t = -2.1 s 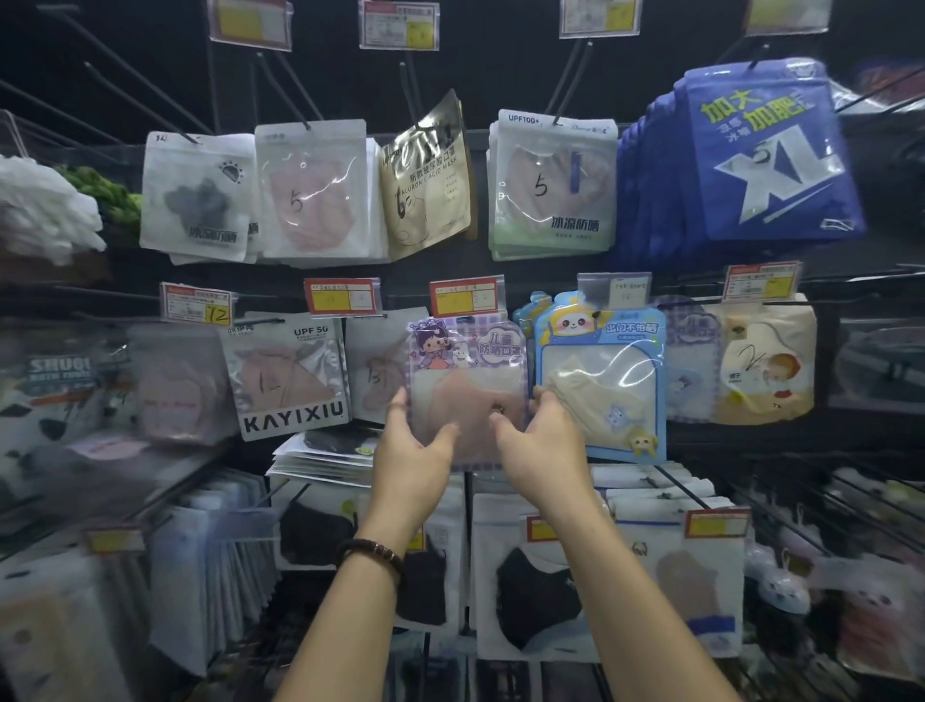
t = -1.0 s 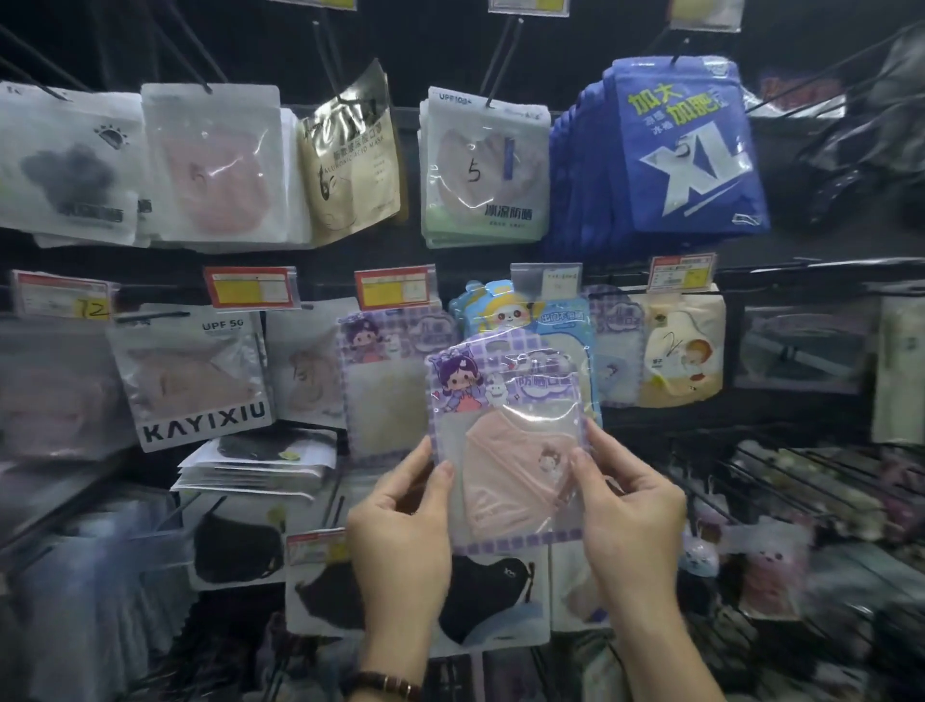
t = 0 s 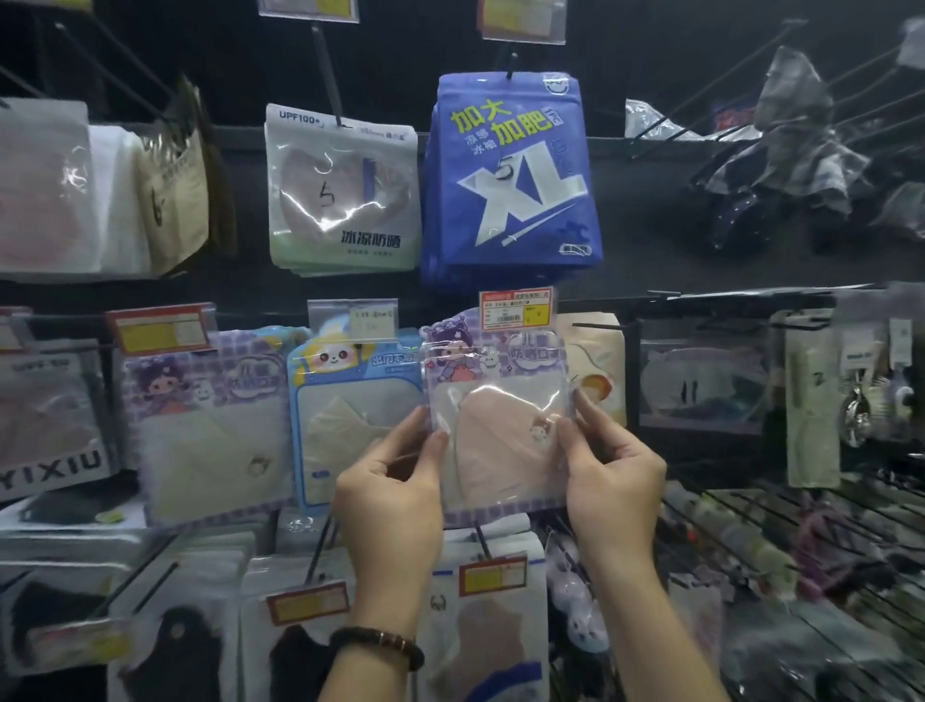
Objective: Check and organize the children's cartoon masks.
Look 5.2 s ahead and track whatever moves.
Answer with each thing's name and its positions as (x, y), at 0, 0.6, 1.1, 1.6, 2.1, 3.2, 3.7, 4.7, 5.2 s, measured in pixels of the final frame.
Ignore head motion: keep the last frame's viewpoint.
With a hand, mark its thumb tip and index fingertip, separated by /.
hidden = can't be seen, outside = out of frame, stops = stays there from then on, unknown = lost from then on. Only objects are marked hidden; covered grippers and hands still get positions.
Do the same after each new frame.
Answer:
purple cartoon packet with pink mask: (497, 424) (506, 412) (493, 401) (497, 402) (497, 402) (497, 402) (497, 402) hidden hidden
purple cartoon packet with cream mask: (208, 430) (208, 430) (208, 430) (208, 430) (228, 428) (230, 434) (204, 454) (431, 471) (486, 434)
left hand: (443, 433)/(424, 407) (477, 431)/(458, 400) (504, 444)/(452, 404) (356, 453)/(366, 455) (197, 486)/(144, 437) (150, 462)/(128, 429) (100, 474)/(92, 451) (352, 493)/(339, 465) (424, 451)/(412, 421)
right hand: (564, 417)/(577, 392) (570, 409)/(579, 390) (529, 426)/(551, 390) (426, 454)/(427, 441) (215, 466)/(271, 421) (230, 463)/(288, 420) (252, 442)/(250, 428) (499, 465)/(501, 455) (550, 424)/(552, 415)

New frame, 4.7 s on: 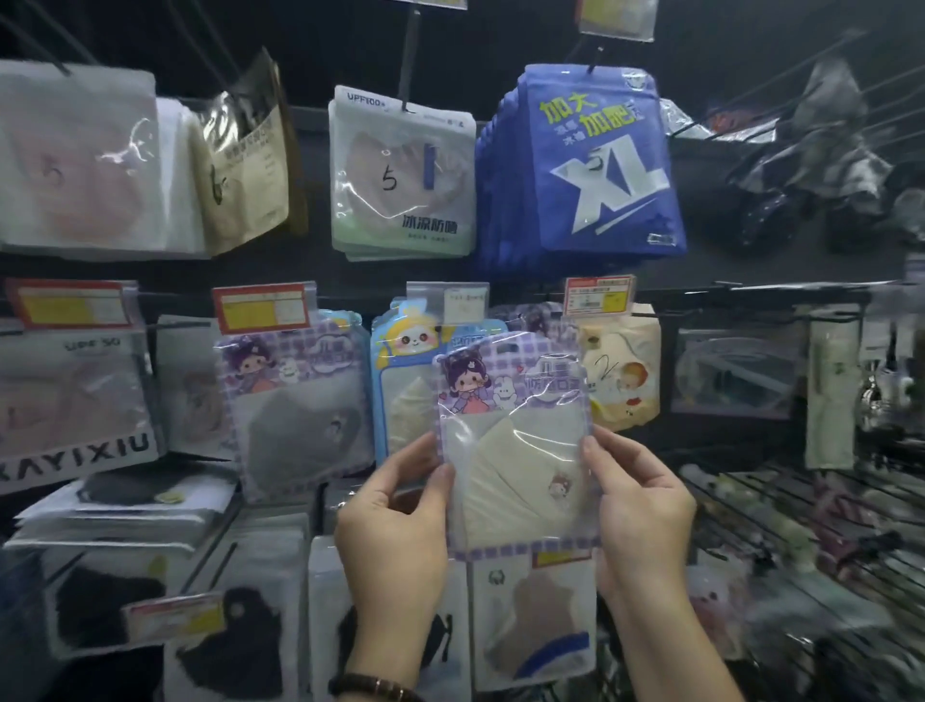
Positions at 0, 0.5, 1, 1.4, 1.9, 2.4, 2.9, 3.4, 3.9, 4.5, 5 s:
purple cartoon packet with cream mask: (517, 447) (568, 413) (578, 400) (569, 388) (561, 389) stops
purple cartoon packet with gray mask: (295, 412) (295, 412) (295, 412) (295, 412) (295, 412) (295, 412) (299, 400) (295, 402) (283, 421) (287, 437) (411, 455)
left hand: (452, 467)/(443, 439) (518, 428)/(510, 399) (536, 405)/(528, 389) (560, 411)/(517, 376) (524, 418)/(512, 398) (285, 441)/(263, 419) (291, 444)/(225, 400) (251, 426)/(227, 393) (201, 416)/(195, 391) (199, 450)/(188, 421) (334, 474)/(328, 446)
right hand: (585, 441)/(587, 431) (622, 404)/(625, 395) (638, 384)/(644, 377) (627, 380)/(628, 374) (580, 385)/(586, 380) (333, 442)/(344, 409) (300, 425)/(361, 388) (312, 428)/(365, 396) (336, 417)/(342, 417) (358, 413)/(362, 396) (483, 450)/(493, 430)

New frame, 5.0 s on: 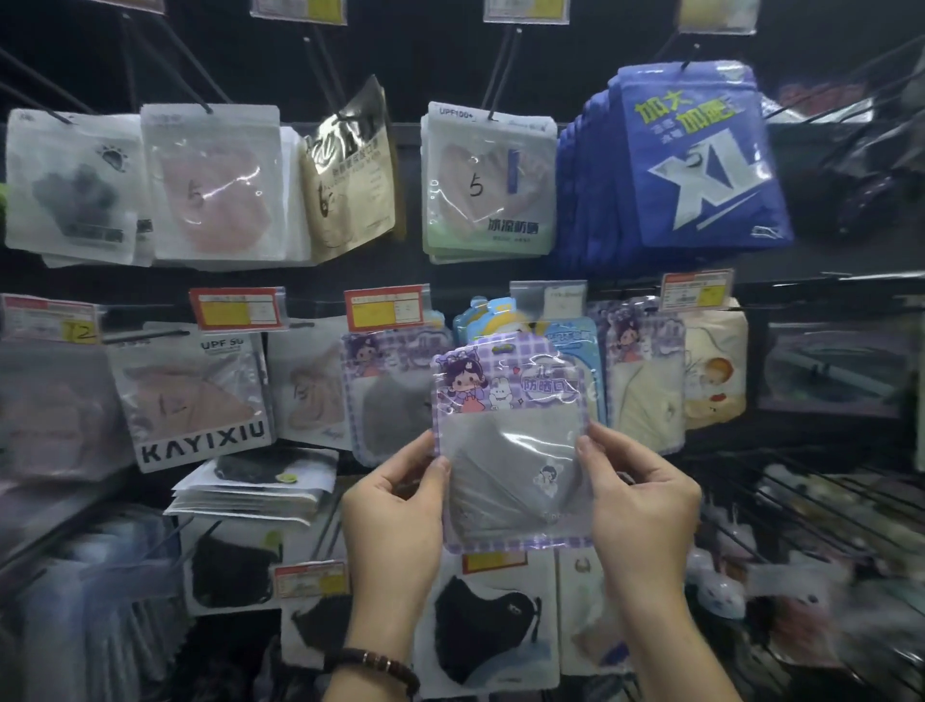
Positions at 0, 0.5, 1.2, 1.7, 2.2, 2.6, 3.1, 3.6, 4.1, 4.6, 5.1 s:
purple cartoon packet with gray mask: (513, 444) (635, 424) (674, 397) (688, 394) (685, 395) (662, 386) stops
left hand: (447, 459)/(442, 433) (584, 436)/(576, 417) (626, 397)/(613, 380) (654, 391)/(635, 366) (643, 394)/(624, 374) (641, 391)/(615, 371) (525, 410)/(532, 416) (391, 434)/(342, 402) (395, 426)/(346, 398) (332, 412)/(326, 386) (330, 418)/(324, 401)
right hand: (586, 440)/(596, 422) (703, 414)/(713, 399) (744, 381)/(754, 368) (759, 380)/(764, 369) (761, 375)/(766, 364) (734, 378)/(733, 365) (605, 416)/(606, 414) (396, 427)/(439, 390) (402, 387)/(463, 376) (407, 423)/(450, 387) (438, 431)/(458, 384)

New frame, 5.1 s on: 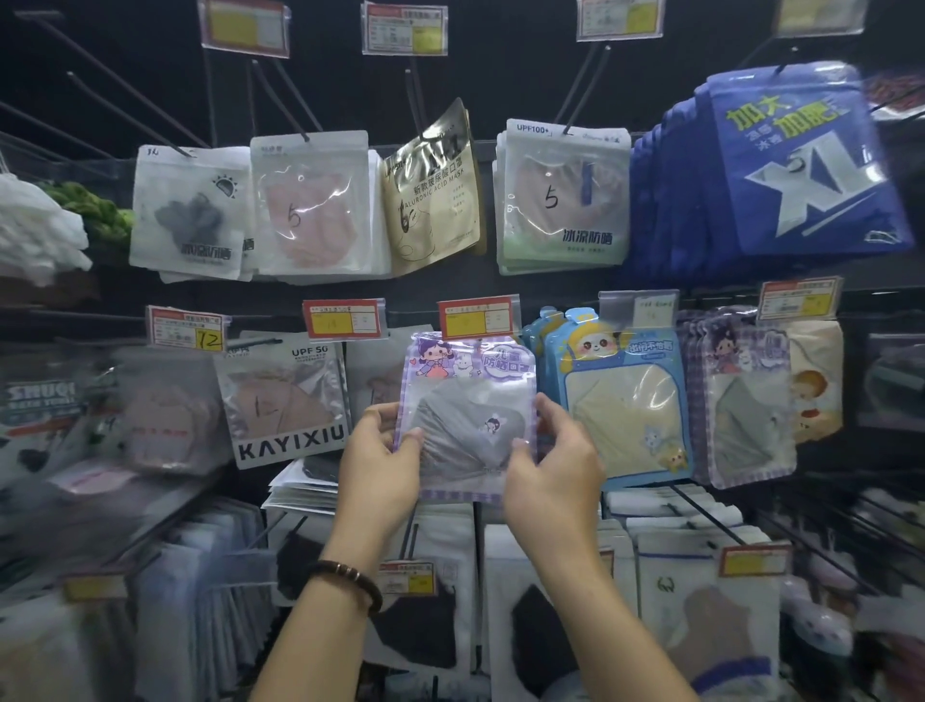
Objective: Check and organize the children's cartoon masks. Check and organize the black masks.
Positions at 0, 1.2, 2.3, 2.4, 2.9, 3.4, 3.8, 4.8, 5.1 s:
purple cartoon packet with gray mask: (467, 417) (714, 439) (738, 406) (742, 405) (742, 400) (742, 400) (742, 400) hidden hidden
white packet with black mask: (311, 472) (311, 472) (311, 472) (311, 472) (311, 472) (311, 472) (311, 472) (366, 474) (366, 477)
left hand: (415, 424)/(410, 407) (675, 479)/(666, 467) (735, 435)/(734, 406) (745, 437)/(735, 402) (703, 460)/(702, 454) (533, 516)/(538, 522) (357, 538)/(363, 545) (349, 495)/(349, 475) (350, 487)/(348, 480)
right hand: (520, 439)/(538, 393) (795, 468)/(814, 419) (831, 420)/(843, 386) (826, 421)/(837, 387) (772, 455)/(774, 429) (588, 502)/(587, 493) (412, 522)/(409, 513) (387, 484)/(386, 463) (372, 480)/(381, 467)

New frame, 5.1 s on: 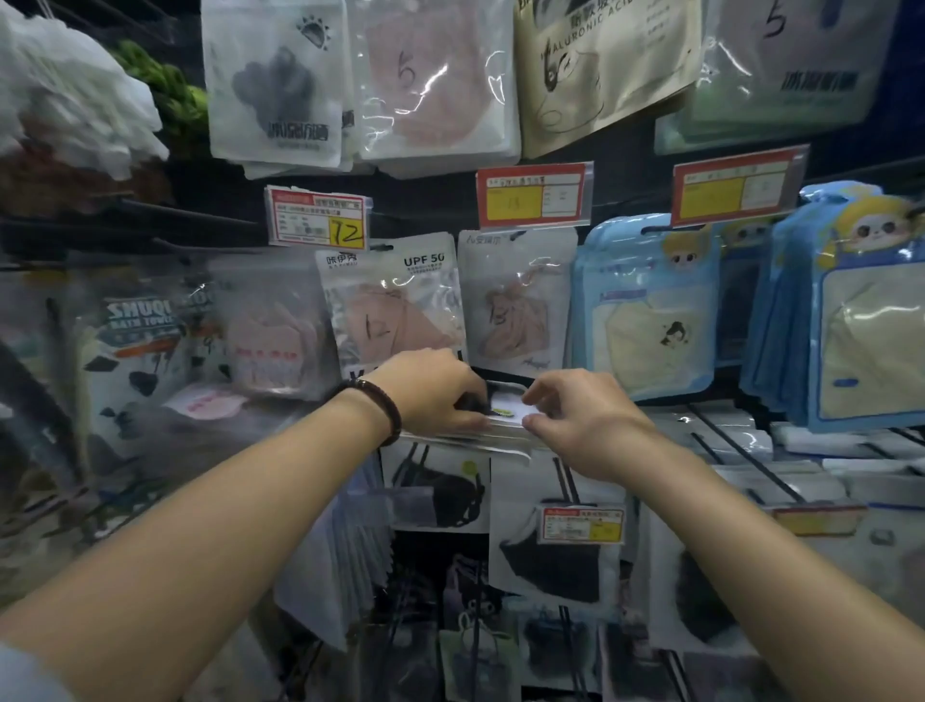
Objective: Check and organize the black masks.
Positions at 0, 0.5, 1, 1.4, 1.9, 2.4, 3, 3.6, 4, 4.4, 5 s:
white packet with black mask: (491, 404) (503, 394) (509, 403) (494, 430) (428, 500) (397, 577) (390, 681) (389, 603) (399, 591) (400, 556) (358, 572)
left hand: (489, 416)/(479, 408) (499, 391)/(474, 400) (477, 367)/(476, 391) (454, 350)/(462, 357) (350, 443)/(351, 425) (316, 517)/(324, 513) (320, 616)/(331, 617) (329, 541)/(332, 534) (339, 533)/(345, 526) (350, 549)/(347, 525) (410, 406)/(409, 398)
right hand: (522, 409)/(524, 394) (522, 392)/(516, 423) (560, 408)/(539, 403) (566, 412)/(554, 407) (518, 424)/(494, 407) (484, 482)/(464, 487) (469, 585)/(451, 573) (465, 519)/(448, 514) (471, 510)/(455, 509) (466, 492)/(459, 505) (462, 435)/(446, 421)

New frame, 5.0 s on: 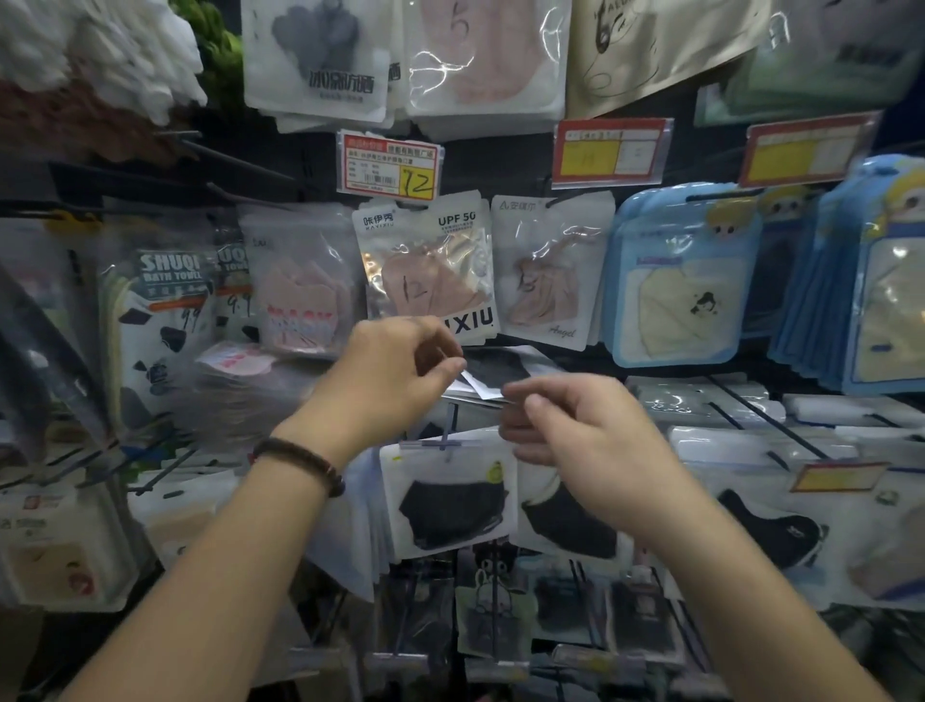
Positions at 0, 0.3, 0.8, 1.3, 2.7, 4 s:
white packet with black mask: (503, 369) (513, 373) (515, 370) (513, 366) (487, 392) (453, 584)
left hand: (462, 363)/(459, 355) (496, 411)/(496, 362) (489, 387)/(497, 365) (499, 339)/(479, 346) (421, 310)/(425, 297) (385, 515)/(365, 489)
right hand: (522, 388)/(502, 376) (556, 372)/(540, 358) (555, 378)/(549, 371) (550, 354)/(547, 382) (552, 318)/(528, 317) (501, 493)/(484, 493)

